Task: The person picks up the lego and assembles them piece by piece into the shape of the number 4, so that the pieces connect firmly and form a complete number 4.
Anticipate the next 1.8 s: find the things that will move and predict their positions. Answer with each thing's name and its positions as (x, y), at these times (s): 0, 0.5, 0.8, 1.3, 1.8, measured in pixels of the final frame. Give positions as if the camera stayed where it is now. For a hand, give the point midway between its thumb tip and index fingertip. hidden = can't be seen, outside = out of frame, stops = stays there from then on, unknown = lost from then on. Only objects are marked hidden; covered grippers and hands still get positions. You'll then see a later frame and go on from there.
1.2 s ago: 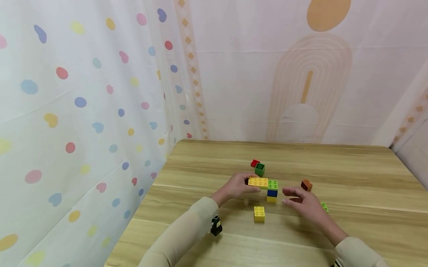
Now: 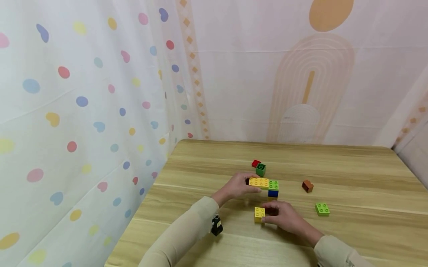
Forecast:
yellow square lego brick: (259, 214) (263, 207) (271, 193) (278, 179) (275, 179)
right hand: (250, 210) (253, 203) (262, 190) (267, 177) (265, 177)

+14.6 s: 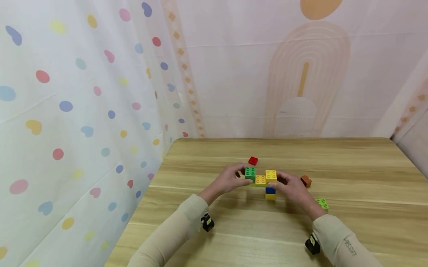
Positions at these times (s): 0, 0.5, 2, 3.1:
dark green square lego brick: (250, 174) (251, 174) (231, 175) (228, 175)
left hand: (243, 175) (243, 177) (222, 174) (253, 182)

